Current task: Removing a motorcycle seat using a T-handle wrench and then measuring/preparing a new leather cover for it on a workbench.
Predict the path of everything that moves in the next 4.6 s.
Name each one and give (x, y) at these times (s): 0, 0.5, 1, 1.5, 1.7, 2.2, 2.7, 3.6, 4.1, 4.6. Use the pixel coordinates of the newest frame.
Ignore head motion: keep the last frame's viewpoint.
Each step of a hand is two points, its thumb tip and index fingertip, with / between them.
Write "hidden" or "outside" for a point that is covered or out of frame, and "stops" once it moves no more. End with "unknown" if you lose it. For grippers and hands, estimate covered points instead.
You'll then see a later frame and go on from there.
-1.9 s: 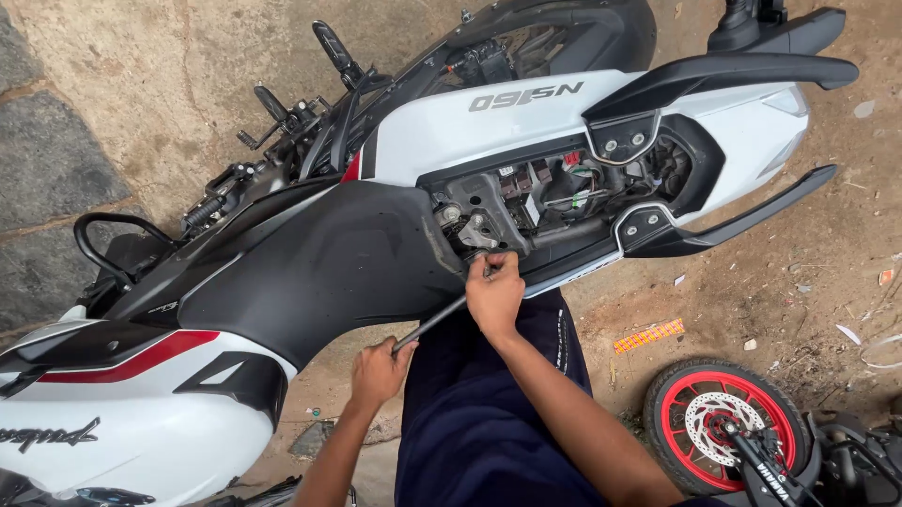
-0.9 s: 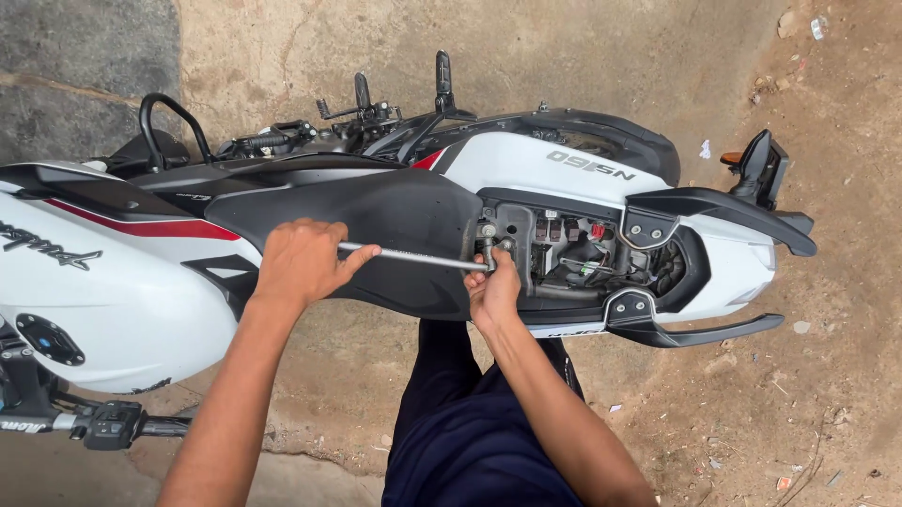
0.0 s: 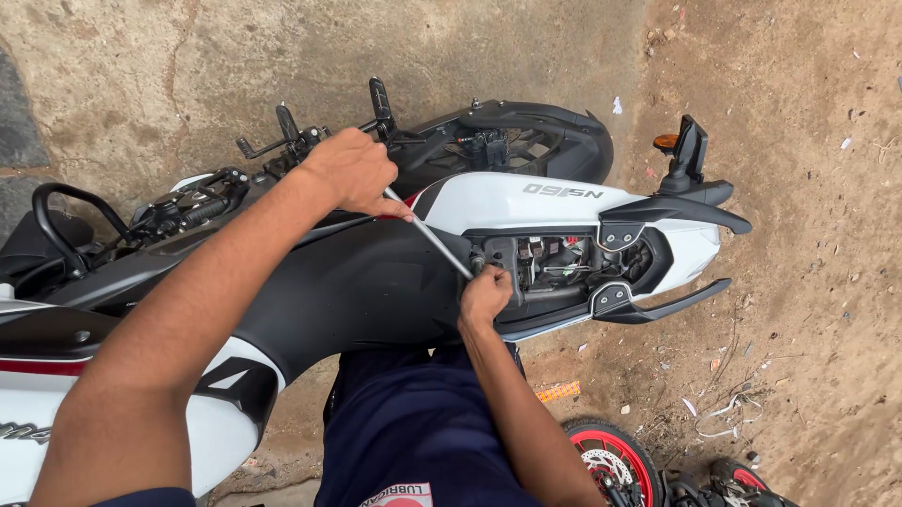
steel sliding T-handle wrench: (419, 223) (408, 235) (392, 265) (517, 325) (547, 320) (437, 361) (435, 283) (454, 412) (361, 316) (358, 304)
left hand: (408, 225)/(354, 186) (394, 236)/(343, 217) (389, 278)/(340, 265) (541, 342)/(550, 359) (572, 338)/(575, 354) (429, 378)/(398, 386) (424, 289)/(388, 276) (482, 400)/(460, 413) (388, 302)/(368, 332) (383, 271)/(368, 306)
right hand: (489, 266)/(481, 271) (489, 259)/(484, 267) (487, 261)/(484, 267) (471, 275)/(484, 270) (498, 270)/(505, 264) (506, 311)/(498, 316) (497, 300)/(492, 307) (511, 310)/(509, 312) (495, 316)/(502, 311) (487, 326)/(517, 305)

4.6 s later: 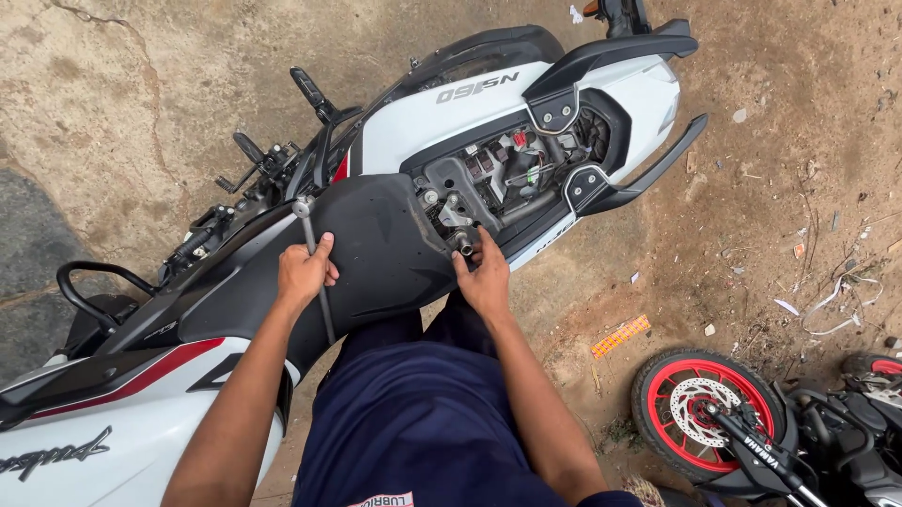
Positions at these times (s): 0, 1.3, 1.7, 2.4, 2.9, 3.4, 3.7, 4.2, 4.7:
steel sliding T-handle wrench: (317, 270) (472, 258) (501, 283) (513, 239) (483, 197) (482, 208) (421, 216) (443, 298) (487, 251)
left hand: (330, 232)/(330, 271) (420, 258)/(421, 233) (441, 248)/(452, 234) (448, 273)/(444, 261) (457, 284)/(448, 268) (497, 194)/(484, 166) (414, 199)/(358, 168) (421, 323)/(426, 354) (545, 294)/(558, 303)
right hand: (456, 255)/(481, 226) (467, 259)/(476, 242) (459, 266)/(475, 241) (552, 230)/(568, 217) (461, 245)/(479, 214) (461, 249)/(473, 227) (462, 248)/(461, 225) (467, 274)/(457, 267) (472, 247)/(480, 220)

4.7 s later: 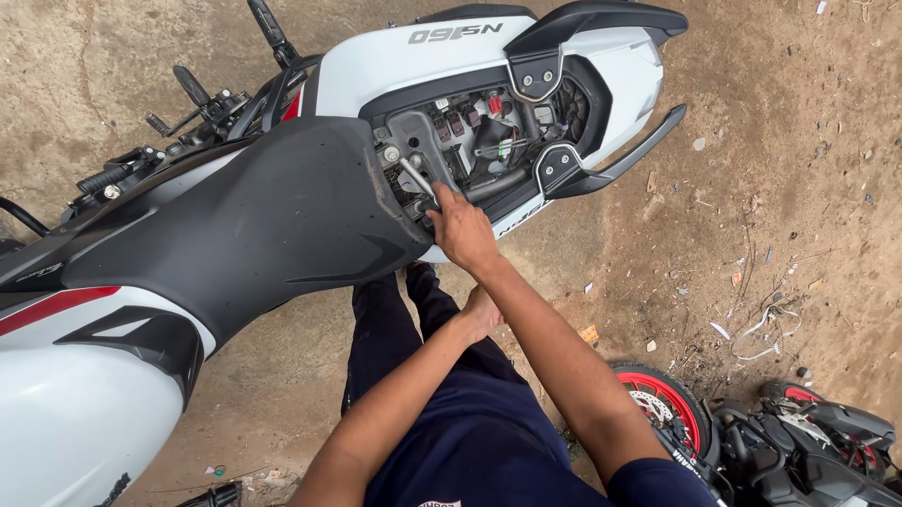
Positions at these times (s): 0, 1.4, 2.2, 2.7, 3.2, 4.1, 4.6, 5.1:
steel sliding T-handle wrench: (448, 221) (415, 240) (433, 207) (376, 267) (462, 262) (408, 276) (413, 276) (378, 269)
left hand: (504, 277)/(516, 288) (374, 280)/(355, 305) (342, 228)/(330, 228) (285, 140)/(267, 119) (278, 143)/(264, 123) stops
right hand: (432, 210)/(444, 182) (429, 205)/(430, 204) (417, 203)/(426, 195) (431, 209)/(431, 210) (419, 214)/(427, 201) (422, 202)/(427, 208) (431, 201)/(436, 203) (425, 201)/(425, 204)

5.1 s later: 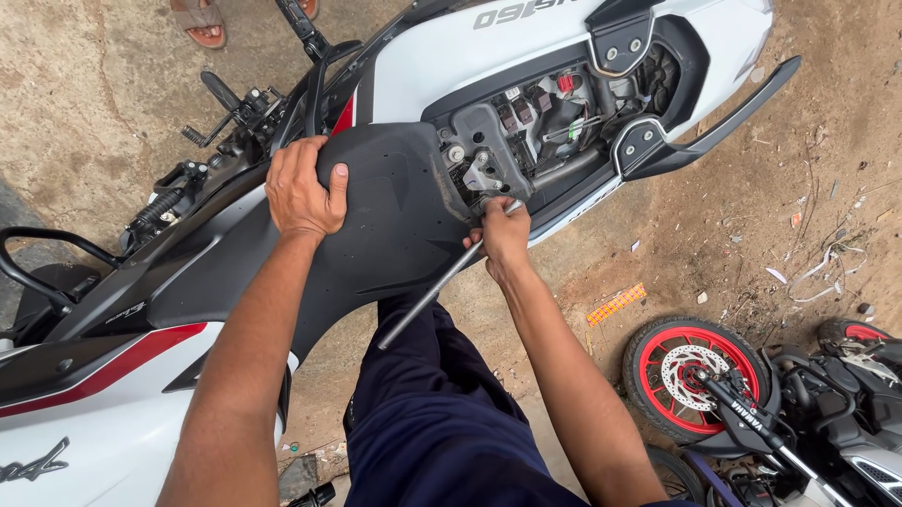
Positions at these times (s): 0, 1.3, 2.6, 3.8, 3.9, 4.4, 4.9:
steel sliding T-handle wrench: (448, 276) (475, 276) (541, 187) (432, 245) (416, 234) (539, 180) (394, 225)
right hand: (491, 200)/(491, 203) (492, 198)/(490, 204) (452, 166)/(457, 147) (461, 151)/(471, 157) (460, 151)/(467, 160) (450, 167)/(458, 157) (463, 149)/(461, 153)

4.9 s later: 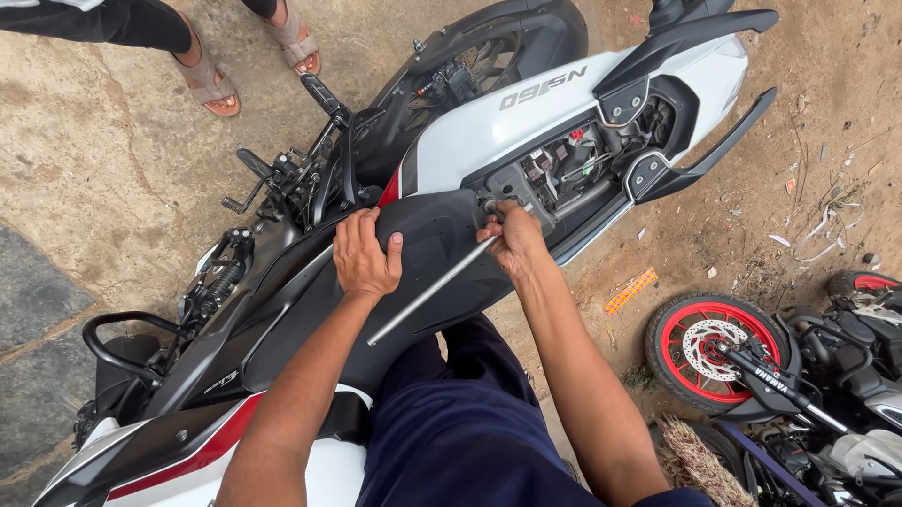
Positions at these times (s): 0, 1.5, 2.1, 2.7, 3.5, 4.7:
steel sliding T-handle wrench: (450, 276) (440, 265) (510, 273) (441, 315) (390, 276) (393, 274)
small steel socket: (492, 207) (493, 209) (511, 219) (531, 230) (494, 204) (501, 205)
left hand: (400, 233)/(378, 211) (399, 232)/(376, 210) (532, 305)/(507, 273) (481, 319)/(436, 332) (435, 271)/(402, 282) (438, 269)/(405, 282)
right hand: (500, 203)/(499, 207) (503, 204)/(500, 207) (515, 217)/(524, 223) (519, 240)/(520, 223) (498, 219)/(500, 199) (495, 218)/(505, 202)

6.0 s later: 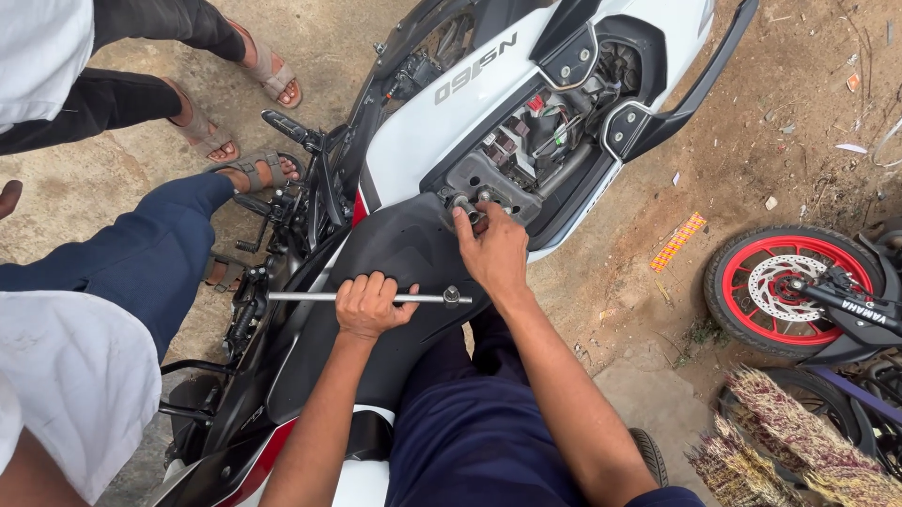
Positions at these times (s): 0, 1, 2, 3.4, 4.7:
right hand: (459, 217)/(480, 196) (462, 219)/(461, 202) (463, 219)/(455, 204) (465, 208)/(483, 198) (468, 214)/(475, 209)

